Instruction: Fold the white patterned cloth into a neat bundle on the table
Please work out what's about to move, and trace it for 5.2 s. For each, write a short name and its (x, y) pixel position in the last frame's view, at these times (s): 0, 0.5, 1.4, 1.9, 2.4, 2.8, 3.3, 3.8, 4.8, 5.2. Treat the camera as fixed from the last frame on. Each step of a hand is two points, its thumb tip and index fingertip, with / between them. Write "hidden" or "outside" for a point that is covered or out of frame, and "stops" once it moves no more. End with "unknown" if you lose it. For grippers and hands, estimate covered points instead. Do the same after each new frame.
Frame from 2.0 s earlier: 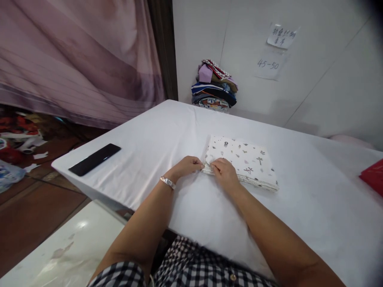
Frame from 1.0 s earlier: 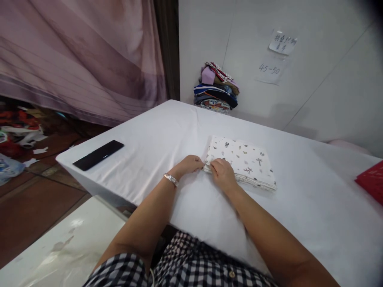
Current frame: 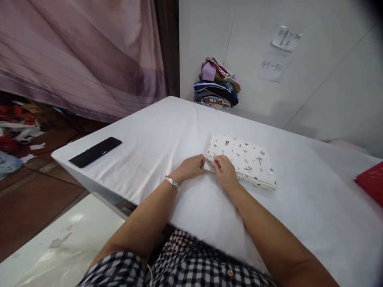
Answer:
left hand: (205, 172)/(203, 167) (207, 168)/(201, 170) (204, 165)/(198, 167) (211, 162)/(199, 167) (206, 161)/(201, 166) (206, 161)/(203, 164) (207, 160)/(204, 160) (209, 161)/(204, 158) (208, 166)/(218, 163) (202, 167)/(218, 162)
right hand: (214, 162)/(212, 163) (213, 162)/(212, 163) (211, 163)/(211, 166) (209, 166)/(209, 168) (240, 176)/(236, 171) (276, 188)/(272, 181) (272, 185)/(271, 178) (273, 180)/(272, 173) (267, 192)/(260, 176) (271, 187)/(257, 176)

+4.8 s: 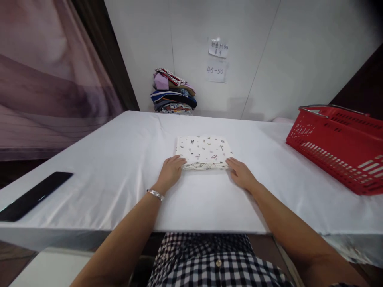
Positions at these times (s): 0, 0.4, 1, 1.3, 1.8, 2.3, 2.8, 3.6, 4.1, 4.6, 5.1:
white patterned cloth: (204, 153) (203, 153) (205, 151) (209, 148) (208, 167) (207, 172) (208, 169) (210, 168) (207, 168) (208, 169) (210, 166)
left hand: (179, 167)/(187, 163) (173, 170)/(187, 161) (173, 163)/(185, 154) (169, 150)/(173, 132) (181, 141)/(179, 137) (186, 145)/(183, 141) (200, 153)/(197, 144) (201, 156)/(197, 146) (192, 160)/(188, 151) (177, 157)/(174, 154) (188, 171)/(186, 166)
right hand: (232, 172)/(225, 161) (234, 167)/(223, 162) (235, 158)/(227, 153) (253, 152)/(241, 139) (234, 144)/(232, 137) (228, 149)/(227, 146) (210, 161)/(210, 151) (217, 157)/(219, 149) (218, 158)/(219, 151) (216, 164)/(216, 155) (237, 178)/(223, 171)

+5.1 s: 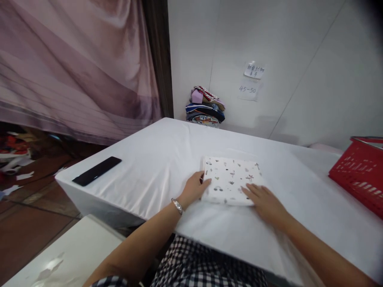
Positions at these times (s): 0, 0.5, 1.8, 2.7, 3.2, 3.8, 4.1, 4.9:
white patterned cloth: (231, 180) (248, 179) (249, 176) stops
left hand: (210, 180)/(208, 174) (212, 178)/(215, 176) (223, 178)/(225, 178) (230, 184)/(230, 189) (231, 183)/(230, 187) (230, 184)/(228, 187) (225, 182)/(229, 187) (229, 189)/(231, 189)
right hand: (259, 201)/(244, 189) (265, 194)/(260, 189) (245, 196)/(241, 196) (247, 195)/(243, 195) (242, 197)/(239, 196) (245, 198)/(237, 194) (243, 198)/(236, 195) (240, 198)/(237, 195)

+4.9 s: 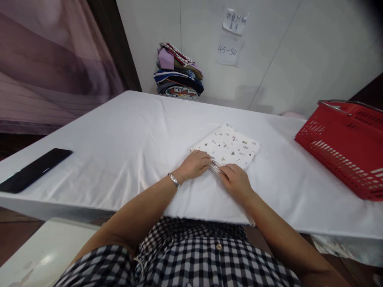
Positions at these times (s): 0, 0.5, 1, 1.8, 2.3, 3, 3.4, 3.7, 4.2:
left hand: (210, 166)/(212, 166) (212, 165)/(212, 165) (209, 161)/(211, 166) (209, 166)/(213, 164) (211, 164)/(212, 164) (197, 155)/(201, 154) (186, 146)/(187, 148) (196, 147)/(190, 151) (196, 149)/(191, 149)
right hand: (221, 173)/(218, 170) (223, 172)/(218, 169) (224, 172)/(220, 166) (223, 172)/(220, 169) (220, 173)/(218, 169) (220, 173)/(213, 165) stops

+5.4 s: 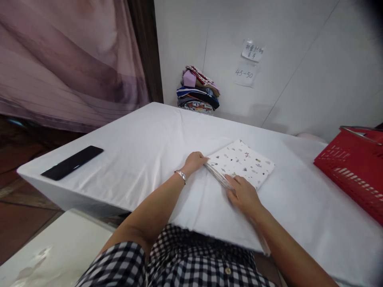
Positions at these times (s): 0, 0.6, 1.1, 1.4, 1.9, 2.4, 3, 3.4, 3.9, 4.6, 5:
white patterned cloth: (240, 167) (239, 165) (239, 168) (237, 168) (235, 171) (234, 175) (235, 170) (236, 168) (236, 167) (241, 169) (240, 169)
left hand: (208, 159)/(204, 162) (207, 158)/(203, 161) (206, 159)/(205, 160) (205, 158)/(205, 159) (205, 160)/(212, 158) (205, 161)/(211, 159) (206, 159)/(212, 158) (208, 157)/(211, 155) (239, 199)/(249, 191) (224, 180)/(223, 172) (226, 163)/(221, 156)
right hand: (230, 189)/(225, 177) (232, 196)/(225, 182) (225, 165)/(221, 158) (215, 158)/(216, 149) (223, 147)/(223, 142) (227, 139)/(228, 138) (249, 149)/(248, 150) (263, 159)/(263, 160) (265, 162)/(266, 160) (242, 186)/(241, 173) (239, 188)/(239, 174)

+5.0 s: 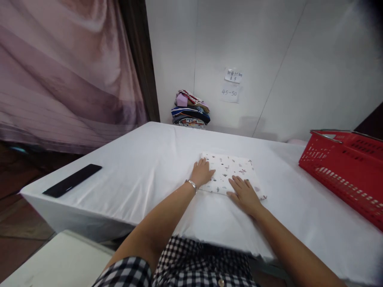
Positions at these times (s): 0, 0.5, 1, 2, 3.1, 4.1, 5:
left hand: (215, 171)/(211, 165) (212, 170)/(208, 165) (217, 166)/(209, 158) (215, 161)/(207, 154) (215, 161)/(207, 154) (214, 161)/(207, 154) (207, 158)/(204, 153)
right hand: (229, 193)/(228, 180) (239, 181)/(240, 174) (237, 170)/(240, 163) (236, 167)/(240, 162) (218, 162)/(221, 156) stops

